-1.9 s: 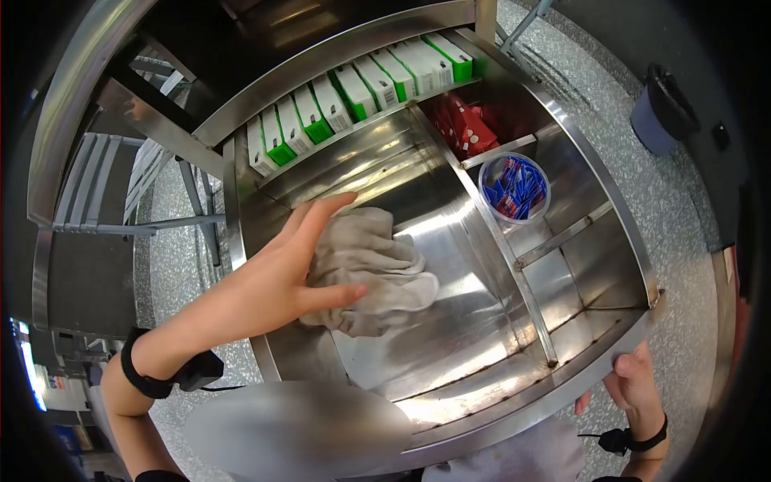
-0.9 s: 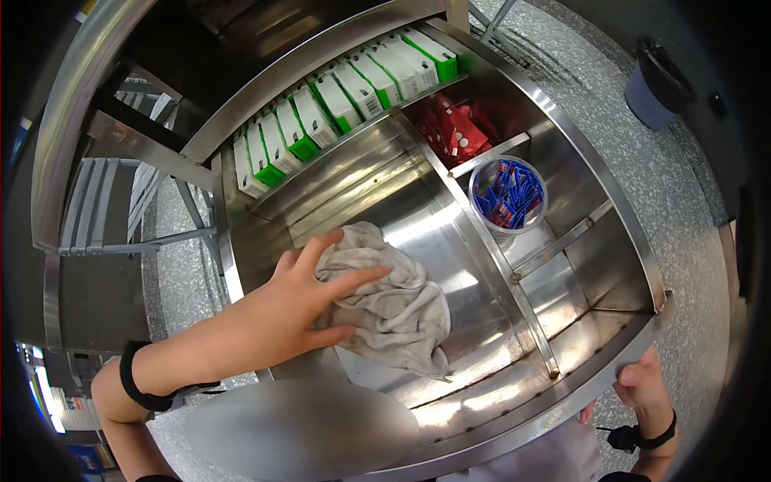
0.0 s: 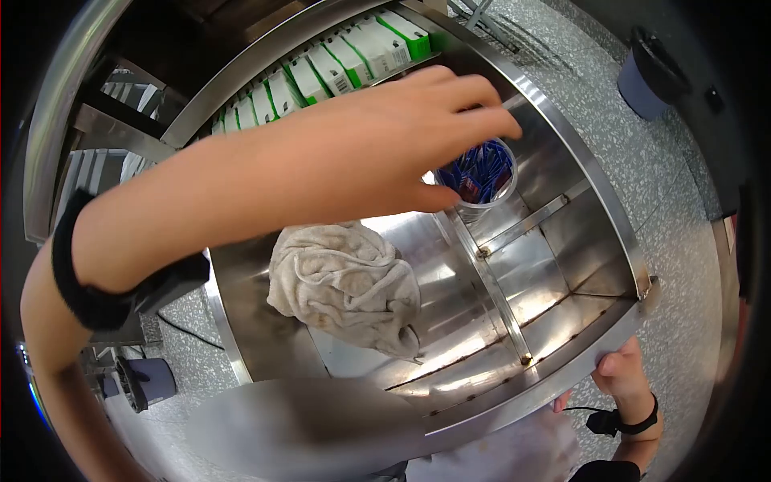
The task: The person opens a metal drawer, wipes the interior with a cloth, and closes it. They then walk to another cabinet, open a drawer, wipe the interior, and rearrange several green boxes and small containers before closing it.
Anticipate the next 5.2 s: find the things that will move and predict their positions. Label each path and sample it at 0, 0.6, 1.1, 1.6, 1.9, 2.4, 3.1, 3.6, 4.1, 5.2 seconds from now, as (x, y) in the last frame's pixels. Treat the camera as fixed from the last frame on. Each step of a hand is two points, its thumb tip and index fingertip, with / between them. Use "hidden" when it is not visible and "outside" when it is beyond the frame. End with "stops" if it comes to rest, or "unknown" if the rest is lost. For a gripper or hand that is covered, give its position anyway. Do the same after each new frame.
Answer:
gray cleaning cloth: (345, 287) (345, 287) (345, 287) (345, 287) (345, 287) (345, 287) (345, 287) (345, 287) (381, 345) (82, 244)
clear plastic cup of blue packets: (479, 174) (494, 156) (495, 151) (505, 174) stops
bunch of red packets: (415, 103) (415, 103) (424, 106) (433, 108) (439, 110) (445, 120) (445, 107) (433, 110) (433, 110) hidden
stainless steel drawer: (419, 235) (419, 235) (419, 235) (419, 235) (419, 235) (419, 235) (419, 235) (419, 235) (419, 235) (397, 158)
left hand: (460, 188)/(514, 137) (472, 132)/(486, 91) (458, 165)/(536, 116) (493, 188)/(542, 135) (422, 101)/(449, 78) (424, 126)/(462, 112) (416, 101)/(437, 77) (355, 306)/(360, 237) (371, 372)/(423, 353) (112, 252)/(33, 221)
right hand: (602, 377)/(573, 328) (602, 373)/(582, 320) (599, 373)/(581, 319) (607, 377)/(588, 319) (602, 375)/(585, 318) (611, 376)/(580, 321) (611, 378)/(581, 322) (613, 372)/(600, 313) (616, 362)/(607, 303) (480, 143)/(459, 156)

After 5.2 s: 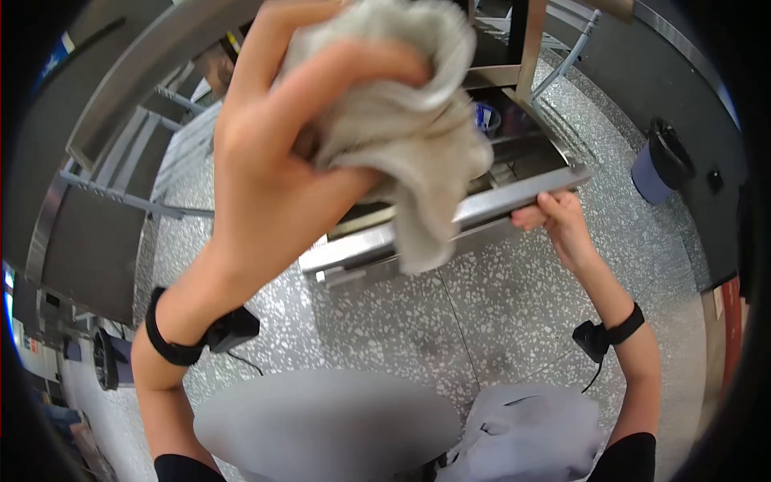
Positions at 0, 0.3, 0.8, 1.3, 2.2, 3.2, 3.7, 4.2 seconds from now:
gray cleaning cloth: (404, 120) (484, 193) (431, 286) (414, 277) (409, 259) (395, 211) (350, 219) (348, 218)
stainless steel drawer: (464, 199) (356, 200) (416, 181) (400, 149) stops
left hand: (365, 147)/(403, 72) (477, 217)/(511, 185) (426, 303)/(446, 282) (414, 272)/(416, 247) (444, 444)/(486, 421) (318, 218)/(316, 198) (302, 173)/(314, 182) (307, 173)/(315, 177)
right hand: (539, 192)/(521, 200) (528, 179)/(516, 183) (501, 143)/(496, 161) (456, 129)/(457, 142) (412, 228)/(404, 230) (398, 174)/(393, 178) (341, 182)/(349, 180) (339, 180)/(346, 182)

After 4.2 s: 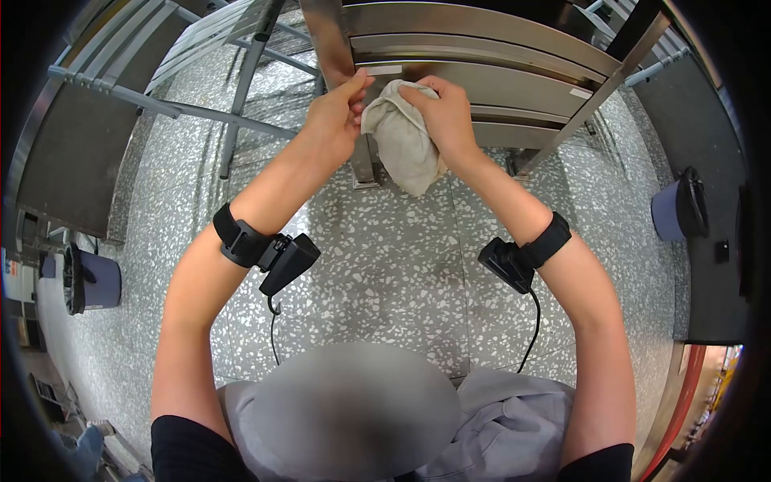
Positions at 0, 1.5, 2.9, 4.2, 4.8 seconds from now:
gray cleaning cloth: (404, 137) (420, 150) (422, 155) (435, 188) (430, 194)
small white sticker: (383, 70) (387, 71) (393, 71) (423, 139) (416, 132)
left hand: (364, 70)/(371, 79) (369, 69)/(371, 77) (382, 78)/(372, 82) (416, 132)/(418, 139) (404, 136)/(396, 119)
right hand: (405, 90)/(408, 96) (418, 106)/(421, 110) (421, 110)/(425, 114) (426, 129)/(423, 131) (420, 135)/(422, 140)

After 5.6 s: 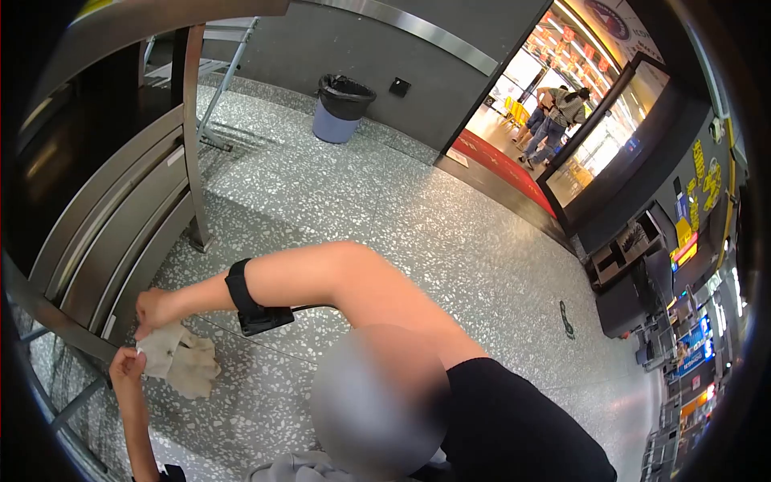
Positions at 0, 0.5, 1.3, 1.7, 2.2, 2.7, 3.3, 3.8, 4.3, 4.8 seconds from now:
gray cleaning cloth: (178, 359) (154, 355) (116, 304) (125, 308) (117, 314) (100, 343) stops
small white sticker: (139, 351) (112, 376) (140, 382) (137, 354) (141, 369) (145, 371) (145, 392) (152, 389) (156, 390) (157, 394)
left hand: (142, 355)/(139, 362) (111, 380)/(112, 383) (143, 382)/(145, 392) (140, 355)/(140, 361) (143, 369)/(143, 377) (148, 371)/(149, 377) (147, 392)/(149, 398) (155, 389)/(157, 396) (159, 391)/(160, 397) (159, 395)/(161, 403)
right hand: (143, 339)/(149, 325) (122, 345)/(118, 343) (99, 264)/(96, 265) (98, 263)/(104, 270) (97, 264)/(100, 284) (88, 305)/(99, 317) (81, 311)/(88, 317) stops

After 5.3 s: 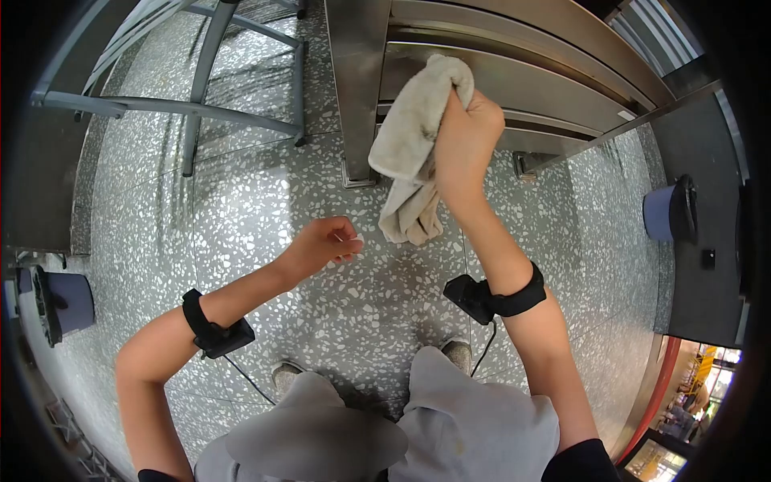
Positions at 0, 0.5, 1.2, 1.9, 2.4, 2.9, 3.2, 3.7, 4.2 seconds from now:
gray cleaning cloth: (416, 147) (397, 145) (405, 149) (400, 146) (416, 153) (478, 209) (440, 194) (416, 217) (476, 160)
small white sticker: (358, 237) (360, 240) (362, 240) (355, 241) (356, 229) (423, 230) (454, 260) (372, 187) (410, 238)
left hand: (360, 244)/(352, 248) (362, 243)/(355, 249) (364, 245)/(356, 250) (357, 246)/(350, 249) (358, 234)/(350, 237) (426, 246)/(420, 238) (456, 270)/(444, 267) (370, 189)/(367, 194) (415, 247)/(407, 250)
right hand: (436, 84)/(428, 94) (426, 85)/(425, 93) (418, 91)/(413, 102) (415, 87)/(412, 90) (431, 97)/(417, 96) (439, 185)/(424, 140) (441, 176)/(446, 164) (469, 234)/(471, 223) (496, 95)/(474, 106)

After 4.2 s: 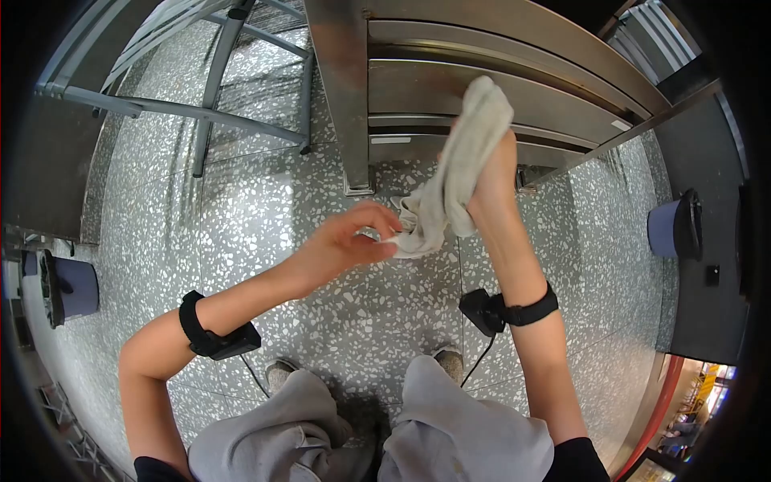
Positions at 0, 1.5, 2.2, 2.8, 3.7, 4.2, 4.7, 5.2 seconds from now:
gray cleaning cloth: (458, 169) (382, 169) (406, 171) (393, 192) (436, 184) (416, 184) (401, 218) (400, 233)
small white sticker: (390, 241) (358, 248) (358, 251) (358, 251) (391, 249) (369, 250) (363, 253) (381, 240)
left hand: (395, 249)/(387, 252) (360, 257)/(352, 260) (360, 258)/(352, 260) (358, 259)/(349, 260) (392, 257)/(382, 257) (367, 256)/(362, 256) (363, 263)/(357, 260) (383, 247)/(371, 252)
right hand: (477, 106)/(456, 118) (396, 107)/(403, 129) (432, 112)/(430, 137) (400, 143)/(405, 155) (447, 141)/(436, 162) (425, 121)/(415, 144) (391, 193)/(395, 180) (425, 222)/(412, 197)

